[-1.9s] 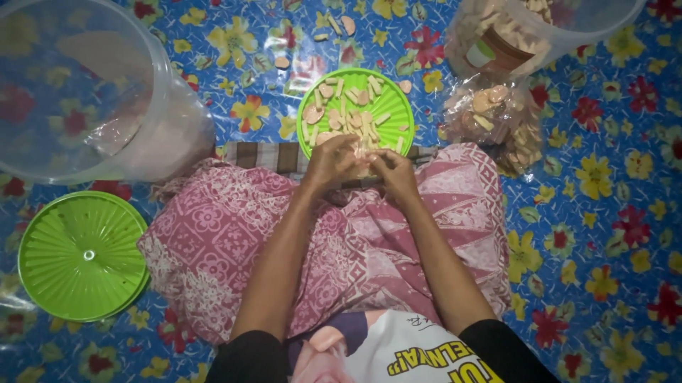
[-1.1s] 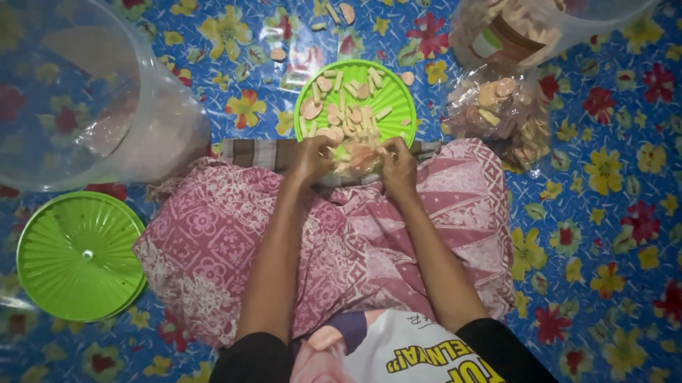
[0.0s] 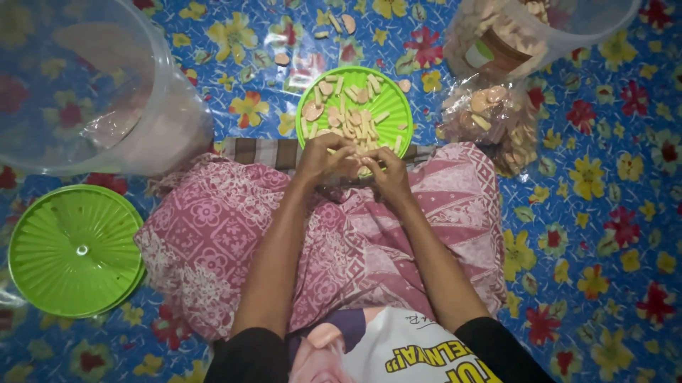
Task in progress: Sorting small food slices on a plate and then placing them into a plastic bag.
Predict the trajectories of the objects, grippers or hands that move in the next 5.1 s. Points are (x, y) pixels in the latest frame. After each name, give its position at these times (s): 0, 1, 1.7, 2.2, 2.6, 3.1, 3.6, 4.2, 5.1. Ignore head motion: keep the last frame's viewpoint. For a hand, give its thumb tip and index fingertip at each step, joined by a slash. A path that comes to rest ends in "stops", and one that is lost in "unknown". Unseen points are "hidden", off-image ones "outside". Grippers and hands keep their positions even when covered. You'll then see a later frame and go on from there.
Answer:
large empty-looking clear plastic tub: (101, 87) (101, 87) (101, 87) (101, 87) (71, 107) (91, 130) (99, 120) (84, 120) (75, 95)
clear bag of small plastic pouches: hidden hidden hidden hidden hidden (106, 129) (144, 117) (146, 115) outside
small clear plastic pouch: (355, 165) (581, 123) hidden hidden hidden hidden hidden hidden hidden
left hand: (353, 153)/(351, 148) (336, 131)/(338, 121) (252, 108)/(244, 100) (283, 118)/(285, 114) (152, 105)/(124, 86) (181, 207)/(180, 194) (121, 103)/(92, 92) (154, 115)/(112, 97) outside
right hand: (363, 160)/(362, 159) (592, 143)/(599, 136) (396, 149)/(394, 139) (375, 155)/(375, 148) (373, 156)/(371, 150) (214, 172)/(187, 165) (203, 173)/(183, 175) (201, 169)/(180, 174) (194, 139)/(137, 115)

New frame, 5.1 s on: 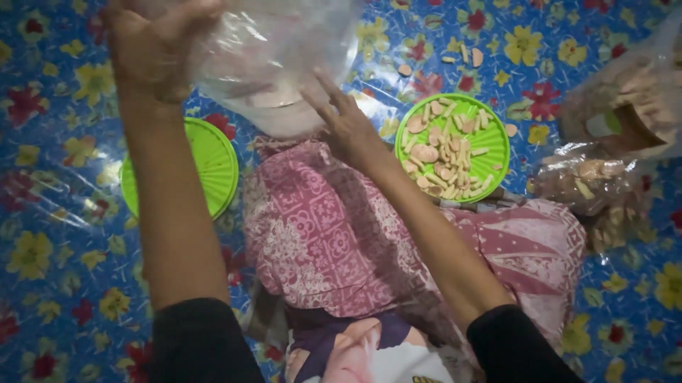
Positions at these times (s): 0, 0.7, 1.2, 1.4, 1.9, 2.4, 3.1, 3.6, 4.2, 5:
large empty-looking clear plastic tub: (272, 59) (292, 57) stops
clear bag of small plastic pouches: (250, 37) (397, 112) (395, 128) (392, 127) (400, 127) stops
small clear plastic pouch: hidden hidden hidden hidden hidden (374, 120) (447, 196) (456, 207) (462, 204) (465, 201)
left hand: (208, 7)/outside (375, 113)/(356, 102) (358, 115)/(353, 105) (381, 150)/(383, 139) (409, 174)/(415, 162) (368, 111)/(369, 115) (445, 188)/(441, 187) (460, 203)/(452, 199) (460, 200)/(455, 198) (465, 210)/(475, 187)
right hand: (328, 127)/(303, 91) (475, 207)/(474, 194) (470, 206)/(468, 194) (469, 204)/(467, 192) (470, 204)/(467, 193) (470, 207)/(466, 196) (459, 210)/(461, 195) (456, 207)/(462, 191) (464, 210)/(459, 204) (466, 218)/(461, 209)

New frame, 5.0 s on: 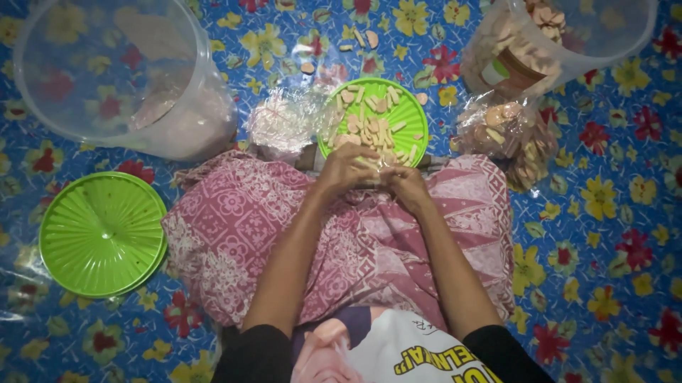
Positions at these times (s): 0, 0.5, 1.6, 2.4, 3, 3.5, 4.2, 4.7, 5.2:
small clear plastic pouch: (378, 168) (368, 156) (370, 161) (375, 165) (367, 159) (368, 160) (374, 165) stops
left hand: (377, 176)/(378, 152) (361, 150)/(358, 138) (362, 161)/(365, 148) (370, 174)/(375, 160) (358, 162)/(361, 149) (356, 161)/(362, 149) (363, 164)/(370, 150) (367, 174)/(373, 155) (368, 162)/(374, 145)
right hand: (388, 184)/(380, 176) (403, 157)/(400, 147) (380, 157)/(382, 142) (378, 166)/(384, 151) (383, 152)/(381, 143) (383, 156)/(389, 150) (384, 163)/(390, 156) (382, 164)/(385, 162) (377, 167)/(381, 156)

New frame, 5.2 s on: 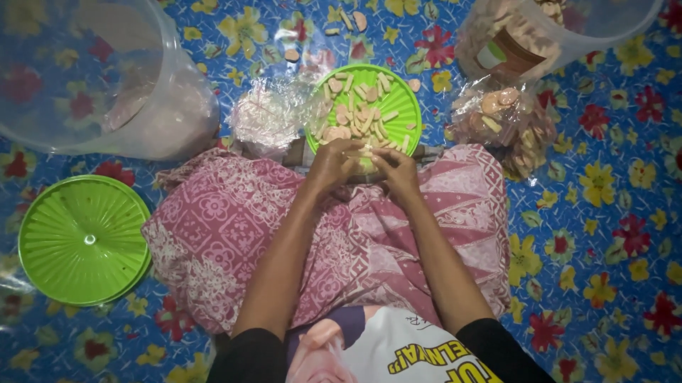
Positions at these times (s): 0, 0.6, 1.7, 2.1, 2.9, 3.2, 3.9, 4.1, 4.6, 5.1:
small clear plastic pouch: (365, 161) (355, 158) (357, 160) (365, 161) (363, 157) (360, 162) (358, 173) (358, 174) (358, 167) (357, 156)
left hand: (359, 159)/(364, 140) (346, 153)/(350, 144) (352, 164)/(359, 148) (360, 170)/(368, 145) (354, 158)/(356, 126) (369, 176)/(368, 149) (365, 172)/(362, 159) (364, 168)/(363, 166) (354, 152)/(350, 155) (342, 131)/(340, 122)
right hand: (368, 162)/(371, 151) (391, 152)/(386, 142) (363, 165)/(367, 156) (369, 158)/(371, 151) (371, 159)/(382, 138) (366, 168)/(371, 144) (362, 170)/(363, 165) (363, 168)/(365, 164) stops

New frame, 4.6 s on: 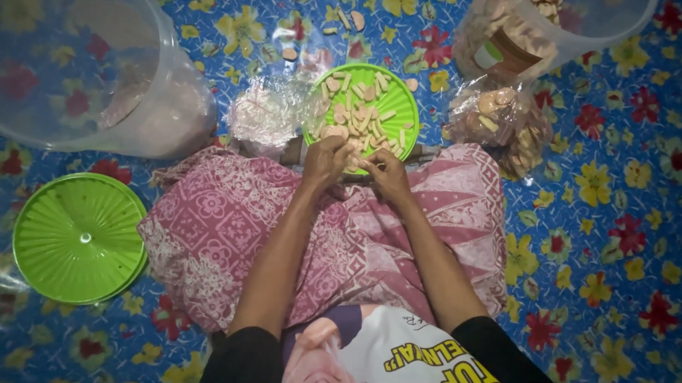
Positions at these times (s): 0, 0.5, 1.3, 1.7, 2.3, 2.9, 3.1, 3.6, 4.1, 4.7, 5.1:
small clear plastic pouch: (356, 166) (355, 154) (581, 100) hidden hidden hidden hidden hidden hidden hidden hidden
small clear plastic pouch: hidden hidden hidden hidden hidden (243, 93) (268, 96) (349, 161) (362, 164) stops
left hand: (352, 151)/(348, 154) (340, 129)/(338, 121) (342, 137)/(338, 126) (347, 150)/(351, 139) (288, 123)/(283, 114) (239, 93)/(237, 93) (267, 87)/(266, 82) (349, 156)/(346, 150) (359, 162)/(367, 149) (368, 163)/(371, 153) (357, 153)/(355, 154)
right hand: (360, 165)/(364, 164) (364, 163)/(363, 160) (561, 118)/(575, 115) (408, 138)/(409, 126) (366, 160)/(366, 153) (366, 161)/(366, 154) (365, 159)/(364, 152) (361, 161)/(359, 152) (367, 160)/(370, 148) (368, 158)/(370, 154) (366, 160)/(371, 158)

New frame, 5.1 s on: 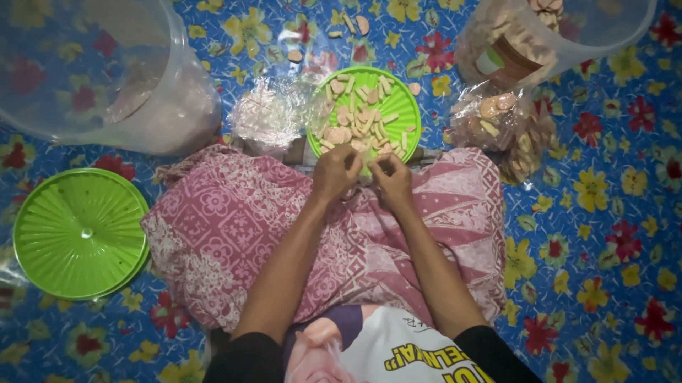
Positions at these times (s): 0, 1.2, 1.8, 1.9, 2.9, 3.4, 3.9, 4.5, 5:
small clear plastic pouch: (364, 170) (376, 158) (368, 175) (367, 175) (364, 160) (369, 169) (372, 169) (360, 160) (368, 163)
left hand: (360, 160)/(358, 160) (349, 149)/(345, 139) (368, 177)/(373, 161) (371, 177)/(374, 163) (357, 161)/(357, 152) (364, 176)/(365, 165) (366, 175)/(368, 163) (356, 159)/(353, 148) (358, 163)/(357, 150)
right hand: (369, 167)/(373, 164) (385, 172)/(380, 167) (375, 179)/(368, 168) (373, 174)/(369, 165) (391, 159)/(390, 143) (373, 178)/(378, 156) (377, 170)/(388, 147) (391, 166)/(392, 152) (380, 160)/(385, 152)

